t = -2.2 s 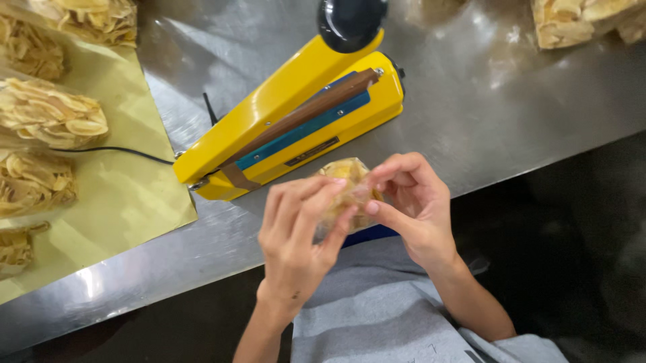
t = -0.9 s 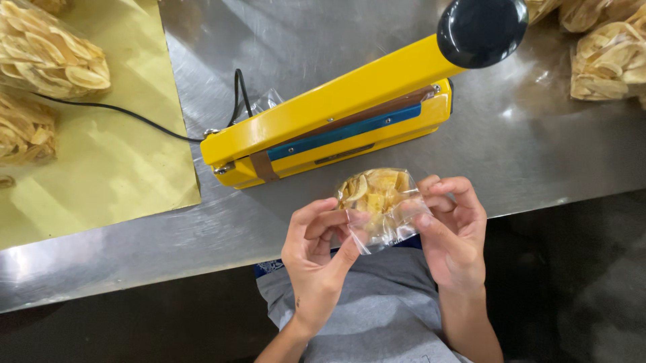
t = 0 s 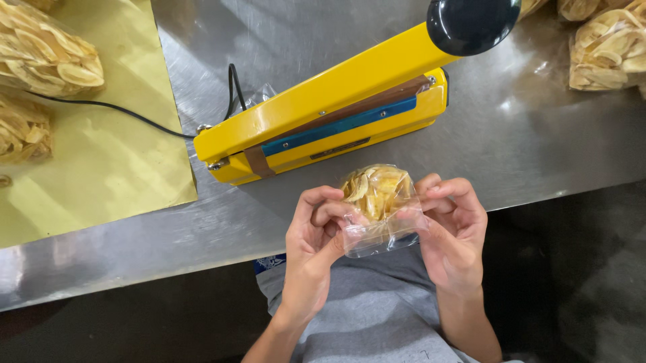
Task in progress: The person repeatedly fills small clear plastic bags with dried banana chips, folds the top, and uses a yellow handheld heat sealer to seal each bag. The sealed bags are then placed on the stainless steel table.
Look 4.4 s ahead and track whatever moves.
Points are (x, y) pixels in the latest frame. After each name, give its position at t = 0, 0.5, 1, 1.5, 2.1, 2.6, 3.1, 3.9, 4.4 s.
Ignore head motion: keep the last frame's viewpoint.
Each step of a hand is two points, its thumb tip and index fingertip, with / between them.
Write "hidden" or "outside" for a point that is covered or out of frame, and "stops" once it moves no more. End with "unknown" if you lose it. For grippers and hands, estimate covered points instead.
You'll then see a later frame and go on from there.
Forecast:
yellow heat sealer: (328, 116) (328, 116) (328, 116) (328, 116) (335, 126) (342, 138) (335, 135) stops
clear bag of banana chips: (378, 204) (391, 212) (438, 193) (410, 167) (402, 180) (402, 196) (398, 195) (392, 191) (394, 197)
left hand: (354, 230)/(338, 194) (372, 230)/(365, 231) (376, 179)/(375, 137) (369, 188)/(372, 159) (370, 196)/(378, 168) (365, 213)/(378, 188) (357, 210)/(373, 183) (347, 207)/(368, 178) (350, 209)/(367, 181)
right hand: (417, 221)/(430, 194) (435, 244)/(450, 171) (424, 238)/(489, 171) (403, 236)/(457, 144) (429, 43)/(393, 56) (434, 61)/(421, 69) (444, 65)/(432, 78) (453, 73)/(444, 94) (472, 60)/(462, 77)

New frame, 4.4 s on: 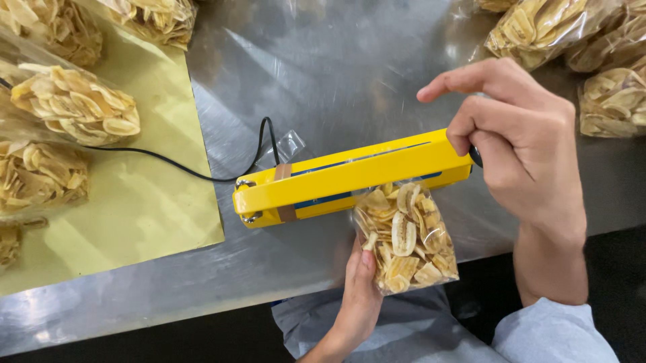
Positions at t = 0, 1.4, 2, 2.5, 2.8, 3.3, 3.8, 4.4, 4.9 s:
clear bag of banana chips: (406, 235) (414, 267) (404, 284) (397, 252) (392, 240) (390, 242) (386, 241) (637, 116) outside
left hand: (366, 249)/(379, 217) (377, 282)/(387, 232) (389, 311)/(390, 244) (390, 296)/(362, 224) (394, 259)/(389, 247) (389, 264)/(391, 249) (386, 260)/(372, 247) (352, 248)/(350, 235) (356, 231)/(357, 228)
right hand: (481, 129)/(472, 145) (516, 182)/(522, 156) (458, 238)/(460, 240) (454, 268)/(468, 265) (437, 254)/(445, 255) (430, 250)/(438, 251) (419, 287)/(439, 255) (613, 167)/outside outside

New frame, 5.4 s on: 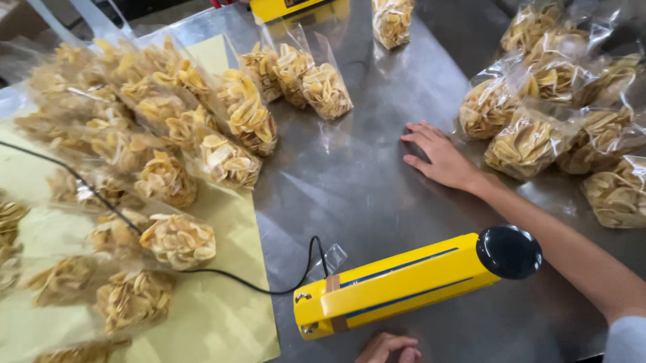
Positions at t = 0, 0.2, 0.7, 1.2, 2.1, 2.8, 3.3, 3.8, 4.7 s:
yellow heat sealer: (396, 285) (396, 285) (400, 275) (420, 277) stops
clear bag of banana chips: hidden hidden (164, 328) (164, 328) outside outside outside outside outside
left hand: (413, 347)/(414, 345) (392, 343)/(396, 347) (269, 327)/(249, 313) (208, 332)/(128, 349) outside outside outside outside outside
right hand: (407, 161)/(405, 141) (432, 175)/(428, 160) (487, 249)/(481, 214) (498, 239)/(507, 197) outside/(380, 340) outside outside outside outside

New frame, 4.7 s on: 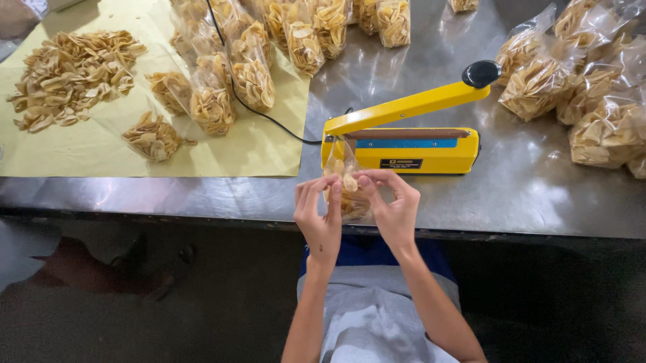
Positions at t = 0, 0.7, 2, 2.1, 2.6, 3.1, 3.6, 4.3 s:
clear bag of banana chips: (346, 190) (354, 197) (372, 213) (371, 211) (374, 218) (376, 220) (373, 220) (378, 217)
left hand: (339, 183)/(335, 180) (333, 178)/(331, 175) (361, 192)/(358, 186) (358, 191)/(358, 187) (367, 199)/(356, 178) (367, 200)/(365, 192) (374, 199)/(372, 190) (361, 186)/(362, 186)
right hand: (362, 178)/(361, 173) (361, 176)/(361, 170) (373, 193)/(373, 188) (373, 194)/(374, 191) (377, 198)/(388, 178) (377, 201)/(383, 197) (378, 201)/(380, 188) (382, 193)/(384, 187)

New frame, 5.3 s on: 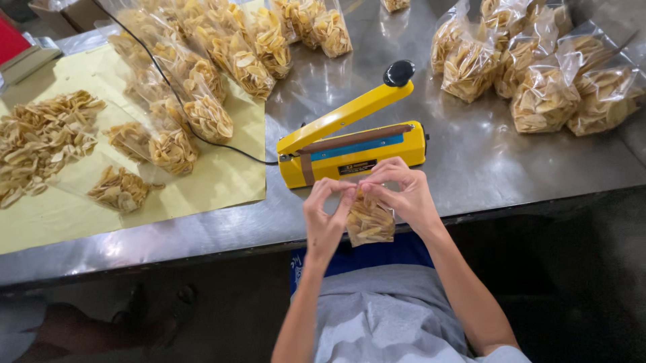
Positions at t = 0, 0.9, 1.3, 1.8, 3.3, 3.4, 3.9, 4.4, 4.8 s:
clear bag of banana chips: (369, 217) (377, 211) (366, 206) (363, 188) (362, 168) (362, 166) (363, 172) (362, 176) (355, 166)
left hand: (356, 190)/(355, 187) (372, 180)/(371, 176) (355, 151)/(353, 146) (356, 116)/(359, 120) (356, 136)/(358, 142) (356, 138)/(358, 143) (357, 137)/(358, 143) (354, 140)/(366, 141) (351, 137)/(361, 137)
right hand: (364, 191)/(364, 183) (370, 195)/(370, 183) (366, 178)/(364, 176) (365, 159)/(365, 159) (343, 186)/(377, 145) (345, 177)/(377, 138) (367, 149)/(367, 136) (364, 159)/(363, 144) (332, 185)/(339, 144)

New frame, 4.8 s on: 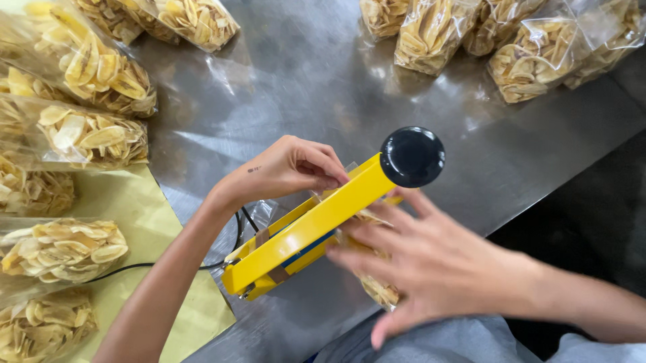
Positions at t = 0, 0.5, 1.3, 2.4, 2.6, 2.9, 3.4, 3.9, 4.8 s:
yellow heat sealer: (311, 227) (311, 227) (312, 219) (316, 214) (317, 212) (323, 206) (325, 215) (324, 217) (325, 220)
clear bag of banana chips: (373, 257) (378, 250) (389, 256) (378, 253) (378, 250) (380, 256) stops
left hand: (331, 184)/(348, 182) (328, 197)/(343, 185) (328, 199)/(343, 187) (318, 195)/(331, 186) (321, 192)/(332, 184) (343, 188)/(330, 137) (357, 196)/(343, 156) (349, 202)/(326, 173) (348, 207)/(324, 176)
right hand: (372, 334)/(341, 242) (374, 311)/(342, 251) (393, 155)/(348, 151) (383, 151)/(368, 166) (388, 153)/(378, 165) (389, 148)/(368, 155) (387, 149)/(356, 155) (388, 151)/(355, 163) (395, 152)/(363, 166)

